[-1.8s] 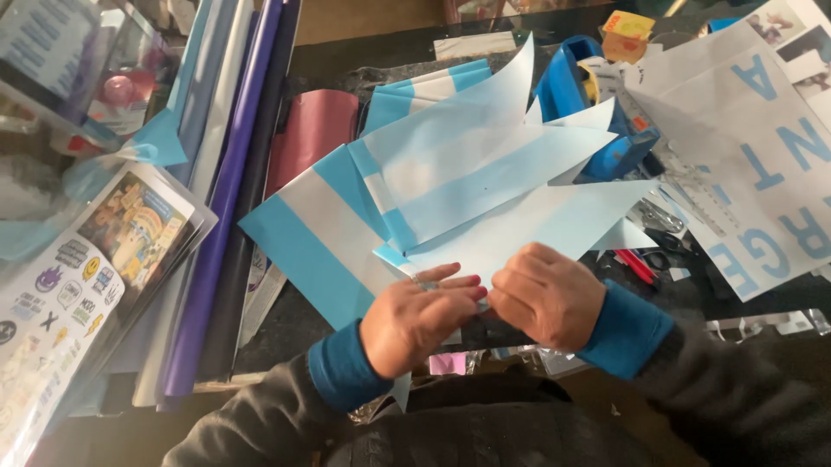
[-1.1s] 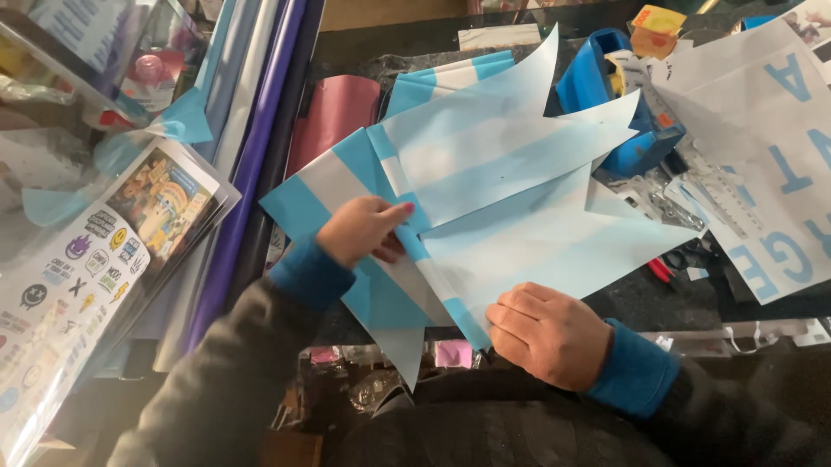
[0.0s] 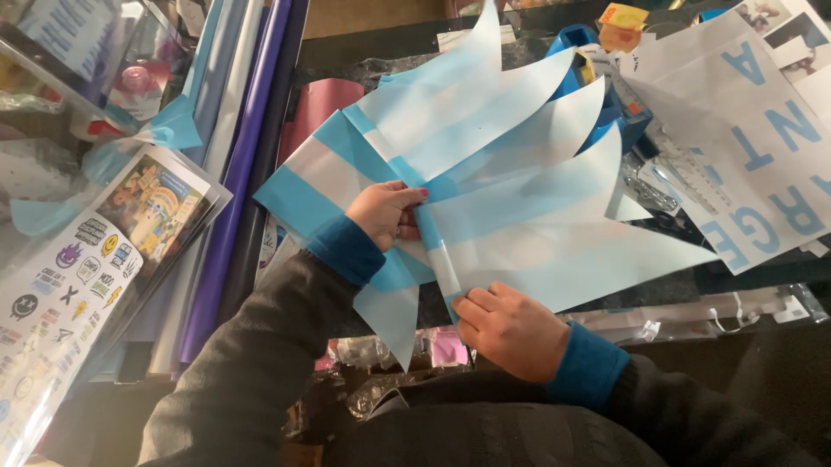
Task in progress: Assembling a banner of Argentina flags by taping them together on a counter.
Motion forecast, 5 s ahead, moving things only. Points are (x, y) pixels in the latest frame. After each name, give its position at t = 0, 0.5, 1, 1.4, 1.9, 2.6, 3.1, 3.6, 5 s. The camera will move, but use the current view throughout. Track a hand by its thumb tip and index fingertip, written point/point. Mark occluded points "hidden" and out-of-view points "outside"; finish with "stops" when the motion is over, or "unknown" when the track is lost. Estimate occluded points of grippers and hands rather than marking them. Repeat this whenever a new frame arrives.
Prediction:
blue and white swallowtail flag: (539, 236) (545, 245) (530, 251) (527, 250) (522, 252) (528, 254) (528, 265) (544, 247) (534, 245)
right hand: (476, 339)/(469, 324) (465, 336)/(463, 326) (671, 98)/(672, 101) (655, 100)/(650, 107) (684, 139)/(669, 143) (694, 134)/(684, 136) (498, 188)/(485, 191) (453, 201)/(446, 205) (434, 209)/(442, 212)

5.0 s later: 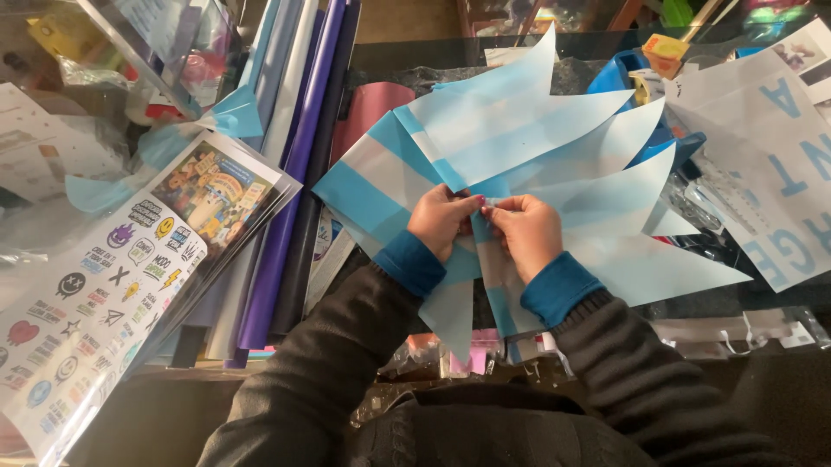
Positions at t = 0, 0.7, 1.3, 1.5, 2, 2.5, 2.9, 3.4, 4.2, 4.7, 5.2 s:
blue and white swallowtail flag: (584, 246) (588, 248) (573, 268) (569, 268) (551, 262) (530, 248) (519, 235) (565, 277) (572, 266) (572, 266) (572, 278)
left hand: (478, 196)/(471, 194) (480, 198)/(473, 193) (483, 191)/(467, 188) (490, 211)/(449, 183) (498, 215)/(473, 196) (507, 213)/(497, 221) (500, 205)/(502, 205) (491, 212)/(489, 214) stops
right hand: (488, 207)/(494, 211) (489, 211)/(501, 223) (489, 214)/(486, 182) (492, 203)/(482, 180) (494, 195)/(484, 184) (507, 191)/(504, 173) (476, 180)/(485, 172) (502, 180)/(502, 171) (504, 197)/(496, 186) (506, 197)/(500, 193) (495, 199)/(497, 204)

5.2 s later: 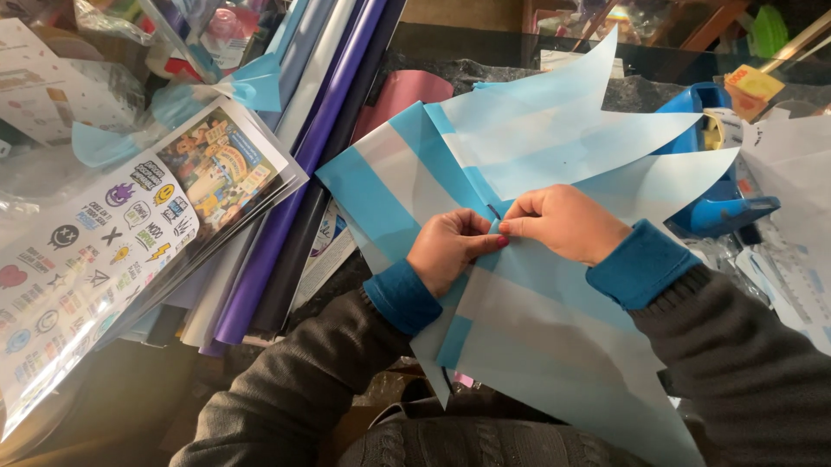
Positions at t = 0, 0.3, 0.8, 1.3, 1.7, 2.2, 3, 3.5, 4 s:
blue and white swallowtail flag: (571, 331) (578, 322) (581, 324) (589, 327) (586, 338) (587, 327) (599, 334) (598, 354) (579, 331)
left hand: (504, 238)/(494, 235) (503, 238)/(508, 241) (508, 264)/(506, 260) (493, 258)/(506, 230) (502, 259)/(512, 233) (489, 236)/(506, 222) (477, 266)/(504, 264) (456, 288)/(493, 287) (427, 313)/(451, 298)
right hand: (507, 228)/(508, 232) (506, 222)/(510, 220) (506, 228)/(519, 225) (524, 248)/(515, 231) (540, 270)/(517, 236) (605, 289)/(576, 255) (777, 421)/(748, 380) (742, 431)/(732, 388) (726, 417)/(701, 396)

